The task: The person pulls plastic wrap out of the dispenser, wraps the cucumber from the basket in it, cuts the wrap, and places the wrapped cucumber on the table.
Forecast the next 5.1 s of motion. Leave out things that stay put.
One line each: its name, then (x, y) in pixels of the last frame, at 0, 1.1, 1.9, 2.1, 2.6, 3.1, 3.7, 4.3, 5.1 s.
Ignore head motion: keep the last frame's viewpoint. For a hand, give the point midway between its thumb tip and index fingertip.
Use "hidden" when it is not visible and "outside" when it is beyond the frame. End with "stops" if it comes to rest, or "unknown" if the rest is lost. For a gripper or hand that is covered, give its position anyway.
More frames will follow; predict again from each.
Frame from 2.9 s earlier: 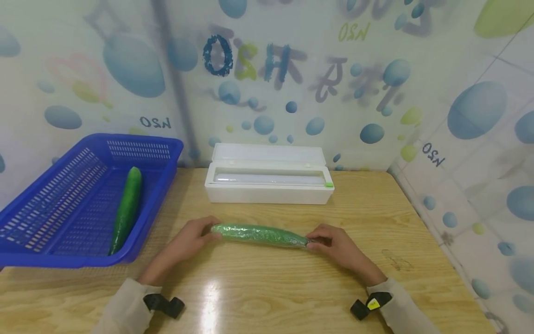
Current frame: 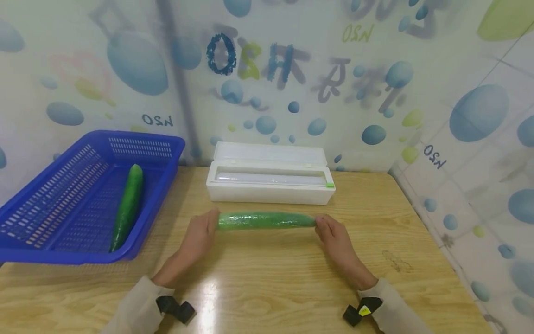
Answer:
plastic-wrapped green cucumber: (266, 220) (265, 224) (278, 223) (288, 227) (303, 241) (328, 232) (342, 221) (345, 211) (350, 209)
left hand: (212, 220) (212, 215) (233, 217) (244, 228) (269, 261) (303, 261) (333, 257) (351, 253) (314, 246)
right hand: (311, 224) (311, 228) (323, 222) (331, 221) (339, 213) (347, 207) (349, 203) (346, 207) (350, 206)

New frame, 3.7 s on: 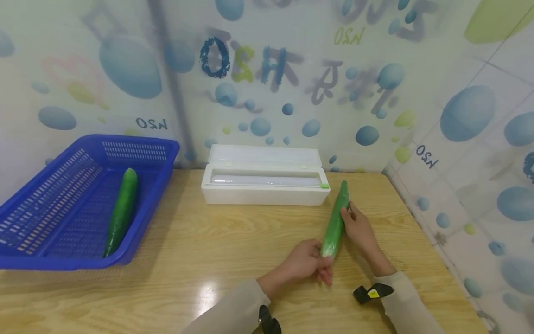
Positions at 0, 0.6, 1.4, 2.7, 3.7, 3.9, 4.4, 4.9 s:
plastic-wrapped green cucumber: (336, 221) (338, 212) (344, 209) stops
left hand: (328, 257) (346, 253) (309, 247) (229, 176) (223, 170) (223, 169) (220, 165) (215, 159)
right hand: (344, 203) (341, 207) (345, 207) (316, 179) (303, 179) (306, 178) (309, 173) (312, 164)

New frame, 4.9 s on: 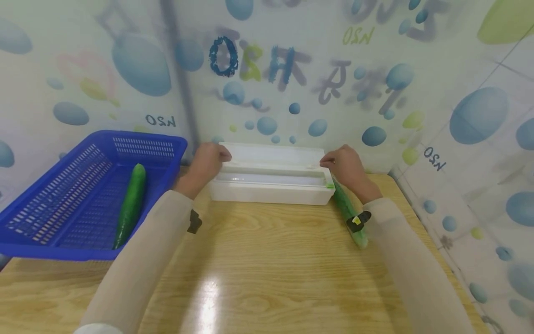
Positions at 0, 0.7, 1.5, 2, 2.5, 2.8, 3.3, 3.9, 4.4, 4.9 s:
clear plastic wrap sheet: (275, 169) (276, 161) (277, 152) (278, 147) (278, 141) (279, 140) (280, 164) (280, 198) (278, 220) (275, 230)
left hand: (222, 157) (220, 142) (217, 122) (217, 108) (214, 97) (213, 95) (205, 138) (205, 215) (209, 259) (210, 274)
right hand: (318, 164) (322, 150) (330, 129) (335, 117) (340, 106) (345, 106) (358, 156) (355, 221) (341, 264) (329, 275)

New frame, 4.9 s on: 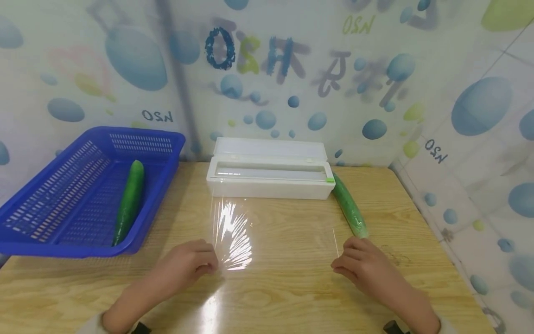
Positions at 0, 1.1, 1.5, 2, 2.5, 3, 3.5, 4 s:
left hand: (209, 270) (207, 269) (213, 274) (202, 257) (145, 164) (122, 134) (123, 139) (128, 159)

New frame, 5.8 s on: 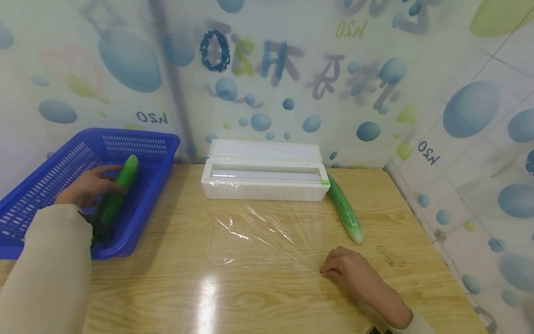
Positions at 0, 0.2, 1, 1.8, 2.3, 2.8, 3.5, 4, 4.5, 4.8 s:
green cucumber: hidden (119, 188) (132, 165) (184, 169) (214, 178) (246, 200) (274, 232) (277, 245) (275, 251) (276, 251)
clear plastic wrap sheet: (266, 227) (266, 227) (266, 227) (267, 227) (266, 227) (266, 228) (271, 248) (272, 209) (272, 212) (271, 213)

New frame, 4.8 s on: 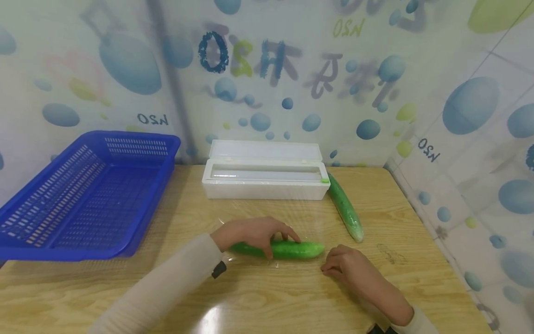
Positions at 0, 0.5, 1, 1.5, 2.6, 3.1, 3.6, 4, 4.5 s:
green cucumber: (276, 250) (275, 250) (272, 249) (272, 249) (271, 245) (268, 243) (268, 241) (268, 240) (265, 236)
clear plastic wrap sheet: (271, 212) (274, 218) (270, 223) (269, 224) (268, 219) (268, 217) stops
left hand: (281, 251) (266, 248) (216, 259) (215, 264) (216, 246) (220, 236) stops
right hand: (319, 273) (318, 274) (322, 272) (319, 270) (319, 250) (316, 245) (313, 236) (315, 237) (301, 240)

